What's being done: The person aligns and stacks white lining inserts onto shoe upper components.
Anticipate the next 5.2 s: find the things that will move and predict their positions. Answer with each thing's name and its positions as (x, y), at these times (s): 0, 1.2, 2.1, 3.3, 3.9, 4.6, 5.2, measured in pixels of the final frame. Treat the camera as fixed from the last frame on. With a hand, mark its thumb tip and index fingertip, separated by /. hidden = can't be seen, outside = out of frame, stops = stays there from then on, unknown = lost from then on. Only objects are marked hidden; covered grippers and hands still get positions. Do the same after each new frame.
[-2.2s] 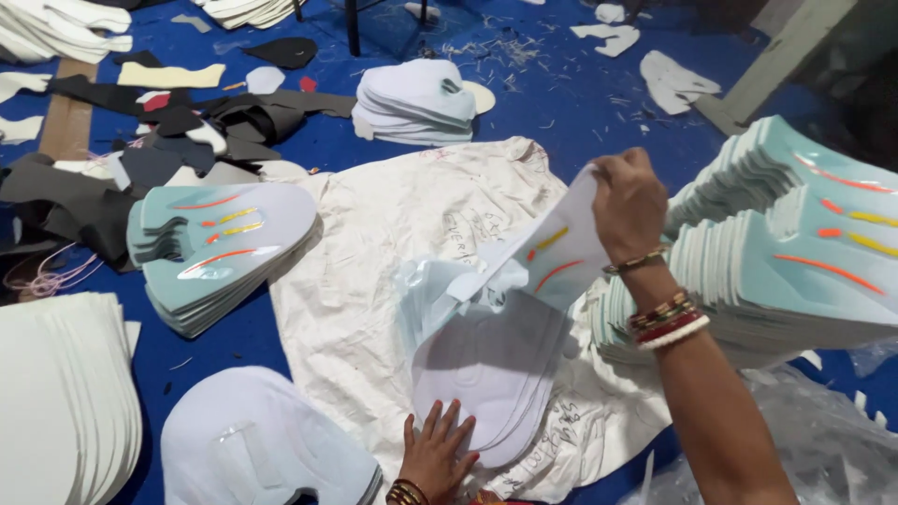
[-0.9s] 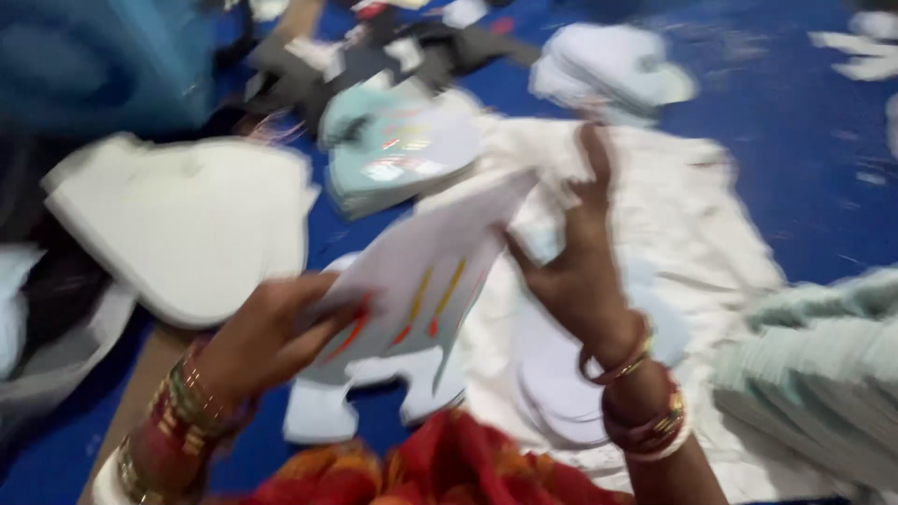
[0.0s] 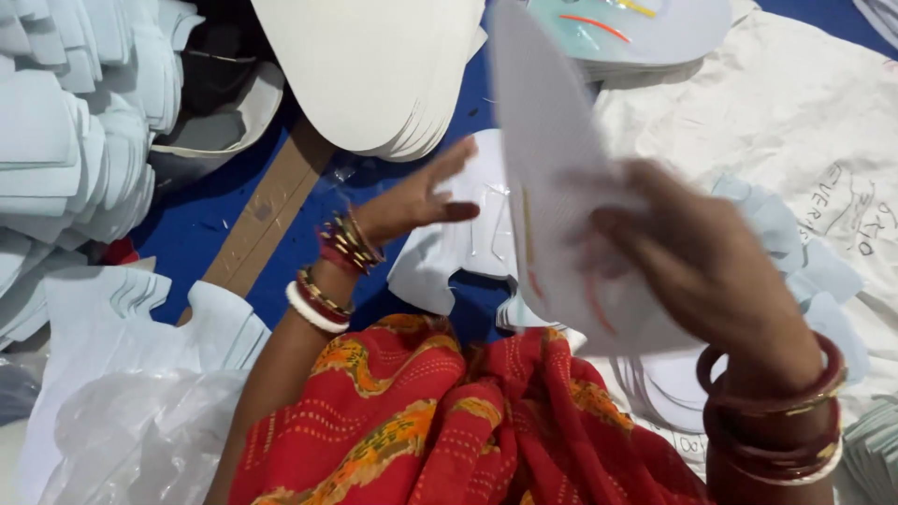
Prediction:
shoe upper with orange and yellow stripes: (572, 210) (484, 219) (492, 192) stops
white U-shaped lining insert: hidden hidden outside (492, 170) (489, 171) (506, 176) (521, 181)
left hand: (470, 213)/(468, 147) (439, 240)/(426, 217) (383, 205)/(377, 200) (483, 180)/(478, 149) (485, 177)/(486, 159) (492, 195)/(497, 156) (502, 220)/(510, 192)
right hand: (610, 226)/(585, 187) (577, 253)/(596, 239) outside (523, 183)/(520, 183) (515, 182)/(525, 170) (508, 199)/(521, 159) (571, 276)/(589, 256)

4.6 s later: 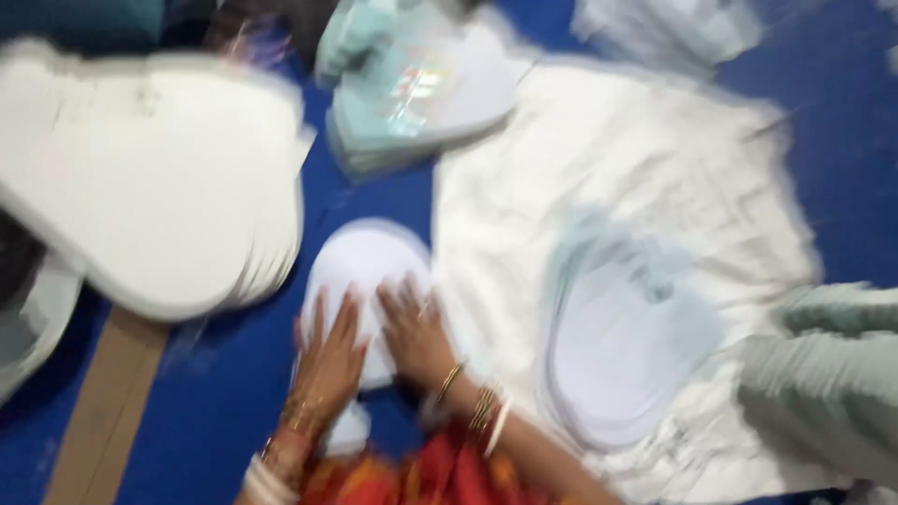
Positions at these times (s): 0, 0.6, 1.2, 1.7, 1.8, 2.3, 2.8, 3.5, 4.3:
shoe upper with orange and yellow stripes: (627, 339) (627, 339) (627, 339) (603, 332) (606, 334) (613, 328) (607, 326) (729, 236) (484, 273)
left hand: (364, 346)/(355, 305) (386, 354)/(383, 326) (494, 423)/(503, 406) (535, 438)/(554, 413) (546, 450)/(571, 416) (545, 424)/(582, 400) (548, 413)/(563, 399) (538, 406)/(538, 399) (561, 410)/(538, 323)
right hand: (382, 340)/(381, 297) (474, 383)/(481, 356) (577, 427)/(585, 419) (569, 400)/(571, 398) (578, 395)/(578, 394) (580, 390)/(575, 391) (592, 373)/(592, 371) outside (628, 251)/(629, 198)

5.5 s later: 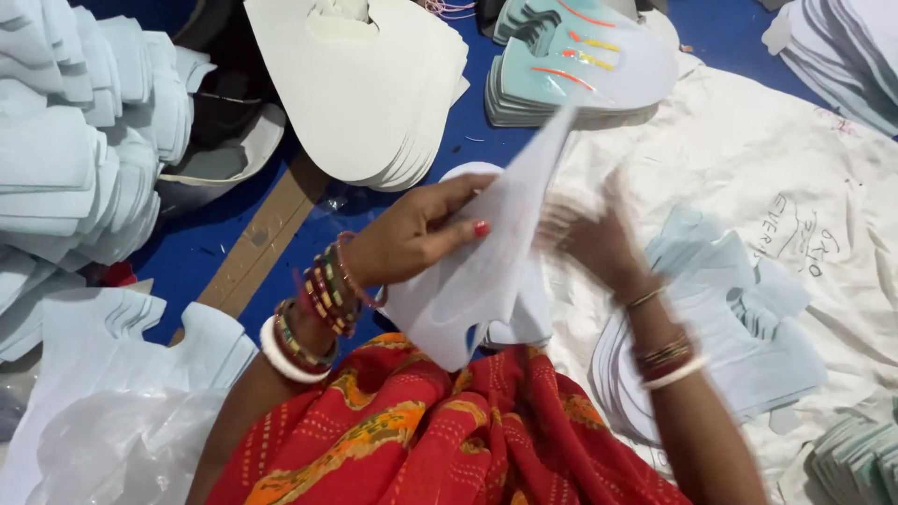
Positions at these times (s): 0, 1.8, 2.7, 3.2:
shoe upper with orange and yellow stripes: (484, 252) (474, 231) stops
white U-shaped lining insert: hidden outside (478, 233) (459, 231)
left hand: (478, 228)/(499, 183) (366, 225)/(367, 215) (461, 211)/(465, 197) (452, 209)/(451, 198)
right hand: (613, 182)/(544, 204) outside (509, 220)/(507, 213) (485, 210)/(483, 202)

